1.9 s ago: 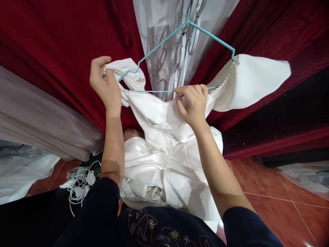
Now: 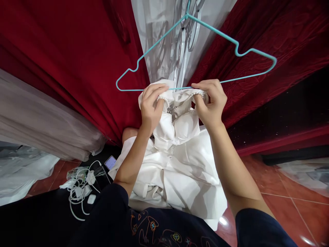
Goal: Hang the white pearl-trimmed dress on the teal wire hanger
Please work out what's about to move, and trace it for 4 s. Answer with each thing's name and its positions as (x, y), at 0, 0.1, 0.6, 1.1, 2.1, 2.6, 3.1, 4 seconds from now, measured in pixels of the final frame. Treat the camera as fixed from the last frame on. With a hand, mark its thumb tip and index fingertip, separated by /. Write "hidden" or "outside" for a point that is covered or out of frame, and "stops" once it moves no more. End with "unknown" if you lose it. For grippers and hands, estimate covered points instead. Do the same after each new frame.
white pearl-trimmed dress: (172, 151) (171, 151) (167, 147) (166, 147) (170, 148) (174, 145) stops
left hand: (159, 98)/(167, 92) (151, 105)/(156, 98) (100, 74)/(93, 61) (90, 58)/(95, 39) (171, 91)/(180, 90) (167, 92)/(181, 88) (165, 92)/(179, 89) (165, 91)/(176, 87)
right hand: (197, 93)/(191, 87) (196, 94)/(191, 88) (195, 94)/(191, 90) (193, 92)/(189, 91) (196, 99)/(191, 88) (297, 50)/outside (253, 58)/(281, 20) (197, 74)/(199, 63)

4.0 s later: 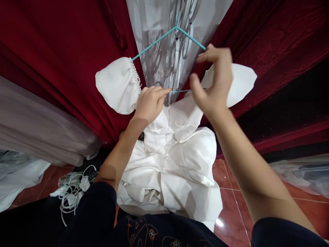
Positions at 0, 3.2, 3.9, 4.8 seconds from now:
white pearl-trimmed dress: (169, 148) (168, 152) (163, 151) (161, 150)
teal wire hanger: (177, 27) (182, 92) (178, 93) (185, 33)
left hand: (161, 96)/(172, 92) (158, 98)/(174, 94) (103, 64)/(100, 55) (106, 62)/(109, 56)
right hand: (191, 81)/(193, 71) (198, 92)/(192, 89) (191, 95)/(186, 93) (188, 96)/(183, 93)

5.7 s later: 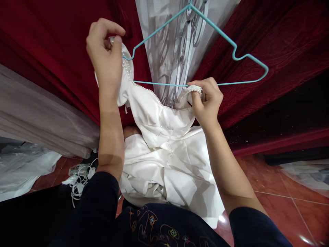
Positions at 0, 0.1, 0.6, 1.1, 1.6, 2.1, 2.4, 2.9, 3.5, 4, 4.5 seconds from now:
white pearl-trimmed dress: (169, 145) (169, 145) (171, 146) (176, 143) (174, 144) (176, 144) (174, 147) (173, 147) (169, 143) (175, 147) (176, 144)
left hand: (116, 46)/(121, 35) (130, 43)/(133, 34) (182, 85)/(191, 87) (174, 87)/(184, 89) (173, 87)/(185, 88) (174, 88)/(187, 89) (176, 91)/(182, 98) (140, 71)/(131, 58) (111, 70)/(112, 72) (158, 81)/(162, 78) (165, 82)/(167, 85)
right hand: (194, 89)/(188, 86) (197, 88)/(190, 86) (197, 88)/(191, 86) (279, 61)/(290, 54) (237, 47)/(253, 23) unknown

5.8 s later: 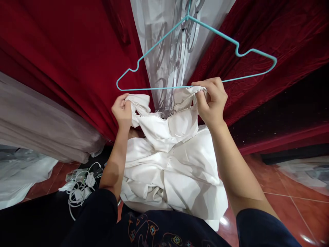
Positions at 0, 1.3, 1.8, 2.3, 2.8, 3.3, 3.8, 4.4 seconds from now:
white pearl-trimmed dress: (170, 151) (173, 148) (173, 145) (173, 147) (172, 150) (170, 147) (169, 151) (173, 148)
left hand: (128, 97)/(129, 94) (171, 91)/(184, 91) (169, 91)/(182, 92) (166, 92)/(179, 93) (166, 93)/(177, 92) (114, 66)/(118, 59) (131, 101)/(137, 99) (158, 94)/(165, 90)
right hand: (198, 90)/(191, 84) (210, 94)/(208, 82) (278, 75)/(296, 62) (241, 35)/(254, 15) (178, 98)/(174, 88) (181, 97)/(172, 90) (180, 98)/(169, 90) (201, 83)/(204, 69)

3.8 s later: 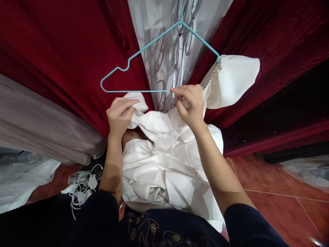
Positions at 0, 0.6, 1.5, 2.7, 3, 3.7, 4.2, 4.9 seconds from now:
left hand: (132, 104)/(138, 102) (158, 96)/(164, 92) (157, 99)/(164, 94) (116, 61)/(99, 57) (152, 68)/(152, 62) (158, 93)/(170, 93) (160, 94)/(173, 94) (163, 97)/(174, 94)
right hand: (179, 99)/(169, 92) (199, 85)/(201, 72) (203, 105)/(199, 102) (196, 89)/(189, 89) (196, 91)/(189, 90) (258, 78)/(285, 66) (231, 35)/(238, 9) (175, 97)/(170, 90)

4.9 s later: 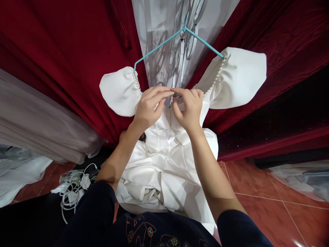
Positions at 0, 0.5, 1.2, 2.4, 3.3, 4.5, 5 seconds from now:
white pearl-trimmed dress: (169, 150) (167, 149) (166, 156) (170, 154) (165, 148) (171, 146) (169, 149)
left hand: (162, 99)/(174, 97) (135, 73)/(133, 69) (148, 98)/(157, 95) (154, 98)/(166, 95) (130, 48)/(125, 49) (159, 98)/(172, 96) (158, 97)/(171, 95)
right hand: (175, 100)/(170, 92) (176, 100)/(168, 96) (172, 102)/(164, 92) (196, 95)/(190, 93) (193, 95)/(191, 100) (268, 58)/(303, 33) (175, 104)/(175, 92)

